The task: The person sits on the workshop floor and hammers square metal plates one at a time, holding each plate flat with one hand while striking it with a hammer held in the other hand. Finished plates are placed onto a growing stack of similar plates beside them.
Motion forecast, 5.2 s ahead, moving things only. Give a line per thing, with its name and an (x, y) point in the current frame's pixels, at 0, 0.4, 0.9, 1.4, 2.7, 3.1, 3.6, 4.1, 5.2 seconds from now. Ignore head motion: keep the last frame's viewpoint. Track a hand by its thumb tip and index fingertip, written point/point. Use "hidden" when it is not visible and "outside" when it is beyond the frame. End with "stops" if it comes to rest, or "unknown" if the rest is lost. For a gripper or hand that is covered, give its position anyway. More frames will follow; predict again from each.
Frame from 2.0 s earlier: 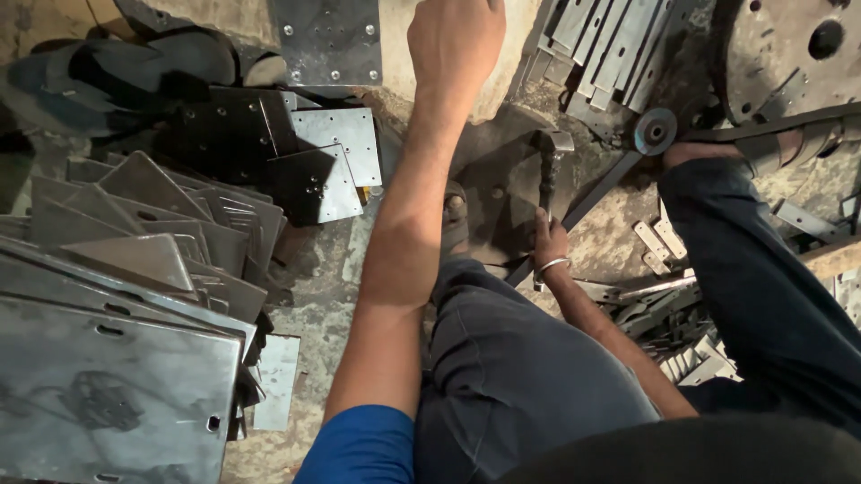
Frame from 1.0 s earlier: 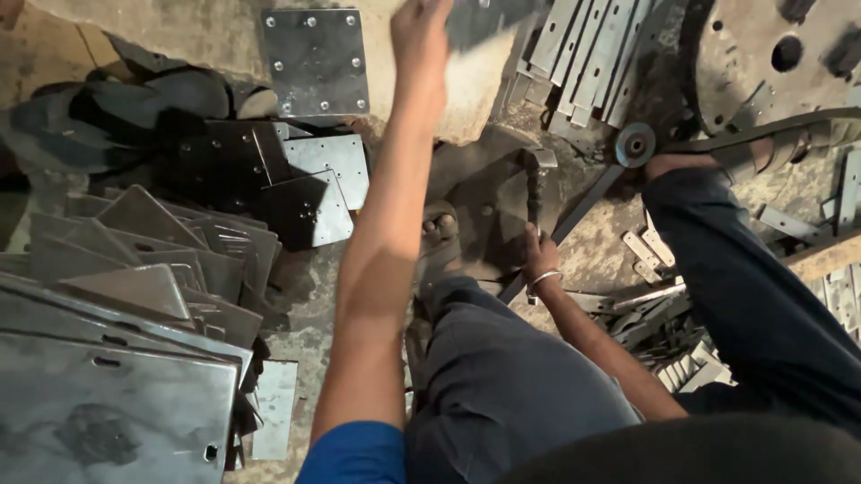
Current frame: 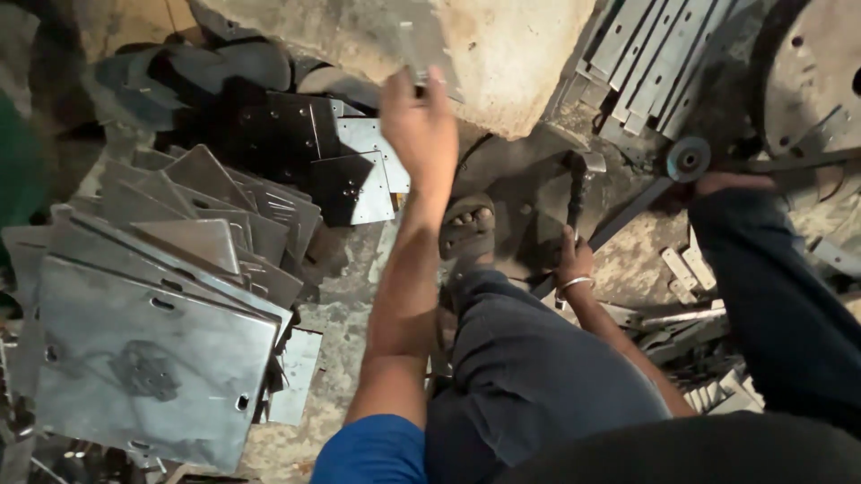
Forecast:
hammer: (576, 198) (574, 201) (574, 199) (575, 200) (586, 120) (571, 153) (572, 200) stops
square metal plate with holes: (426, 47) (525, 21) (495, 31) (464, 80) (450, 92) (457, 92) (502, 85) (501, 87) (505, 60)
left hand: (427, 68)/(425, 70) (533, 22)/(519, 11) (503, 53)/(494, 31) (511, 140)/(475, 81) (446, 112)/(439, 110) (444, 116)/(454, 116) (483, 122)/(500, 128) (468, 112)/(483, 122) (506, 111)/(492, 75)
right hand: (567, 227)/(559, 240) (566, 229)/(561, 243) (565, 228)/(560, 244) (566, 226)/(565, 245) (555, 163)/(549, 149) (568, 192)/(559, 214) (566, 230)/(569, 239) stops

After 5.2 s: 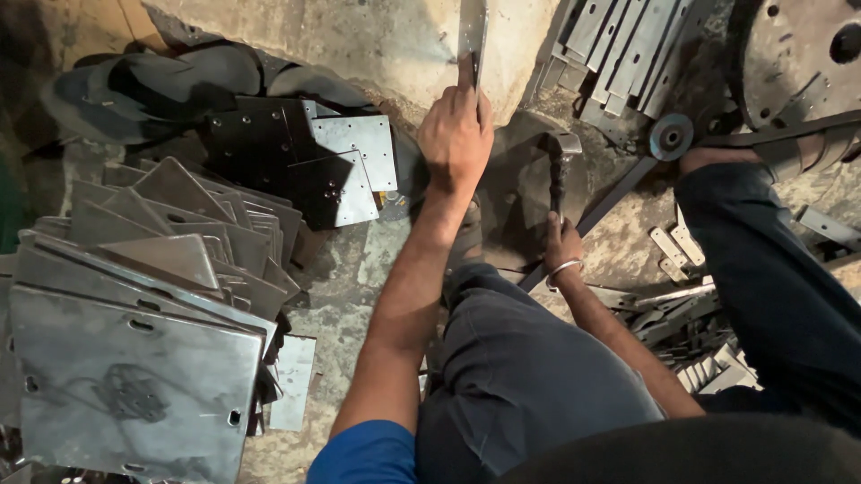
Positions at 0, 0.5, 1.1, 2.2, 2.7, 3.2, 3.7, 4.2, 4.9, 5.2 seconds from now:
hammer: (557, 183) (558, 180) (557, 178) (558, 180) (558, 179) (561, 179) (561, 181) (559, 178) (778, 192) (635, 71)
square metal plate with holes: (472, 38) (451, 14) (488, 29) (459, 8) (471, 14) (483, 34) (483, 38) (442, 52) (444, 58) (443, 66)
left hand: (480, 92)/(462, 53) (461, 13)/outside (496, 65)/(476, 29) (480, 20)/outside (486, 35)/(472, 25) (496, 79)/(469, 33) (494, 76)/(467, 37) (470, 105)/(447, 50) (442, 96)/(450, 109) (444, 103)/(452, 121)
right hand: (552, 213)/(556, 221) (553, 211)/(552, 223) (552, 210)/(552, 222) (554, 211)/(556, 218) (554, 211)/(559, 218) (555, 212)/(556, 223) (555, 213)/(556, 223) (554, 209)/(555, 221) (616, 166)/(616, 131) (584, 132)/(559, 152)

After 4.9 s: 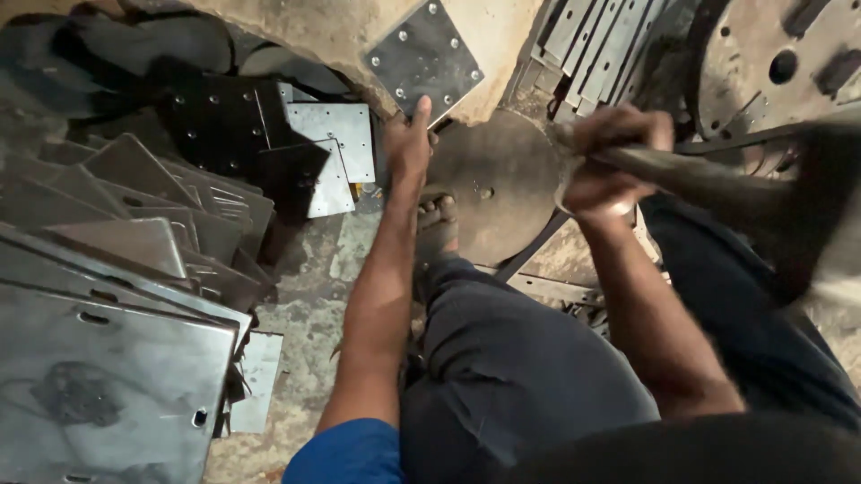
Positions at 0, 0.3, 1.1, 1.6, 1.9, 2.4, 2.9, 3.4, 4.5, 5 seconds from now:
hammer: (740, 192) (606, 88) (522, 208) (517, 193) (508, 195) (505, 196) (503, 198) (502, 202) (493, 74) (535, 125)
square metal plate with holes: (425, 65) (424, 72) outside hidden hidden hidden hidden hidden hidden hidden
square metal plate with holes: (308, 180) (308, 180) (308, 180) (308, 180) (308, 180) (384, 205) (460, 64) (489, 69) (423, 91) (428, 80)
left hand: (423, 101)/(429, 115) (424, 108)/(430, 126) (460, 22)/(467, 26) (350, 153)/(279, 143) (365, 174)/(282, 149) (368, 200)/(319, 180) (416, 65)/(436, 50) (450, 61)/(474, 64) (396, 99)/(398, 95) (378, 86)/(387, 86)
right hand: (604, 167)/(598, 138) (560, 141)/(536, 160) (514, 237)/(520, 248) (515, 227)/(525, 236) (512, 228)/(525, 237) (511, 228)/(523, 236) (507, 232)/(520, 239) (506, 235)/(519, 239) (497, 144)/(493, 168) (526, 179)/(518, 200)

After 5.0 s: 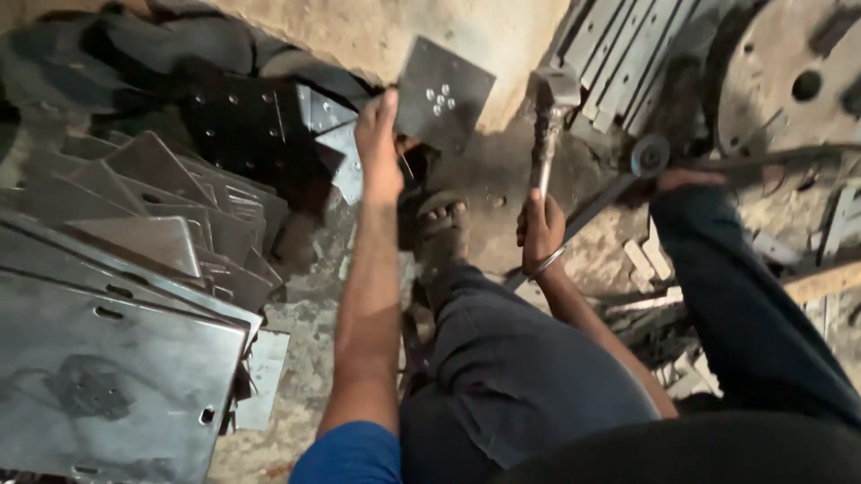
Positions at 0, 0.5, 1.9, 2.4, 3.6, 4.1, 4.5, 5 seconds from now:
hammer: (546, 141) (538, 206) stops
square metal plate with holes: (350, 157) (350, 157) (491, 93) (507, 94) (498, 92) (524, 61) (524, 60) (504, 67)
left hand: (392, 99)/(401, 98) (467, 31)/(455, 13) (459, 121)/(479, 135) (477, 118)/(495, 138) (496, 113)/(489, 108) (525, 104)/(518, 79) (525, 96)/(513, 54) (513, 93)/(495, 61)
right hand: (535, 194)/(526, 214) (532, 241)/(529, 250) stops

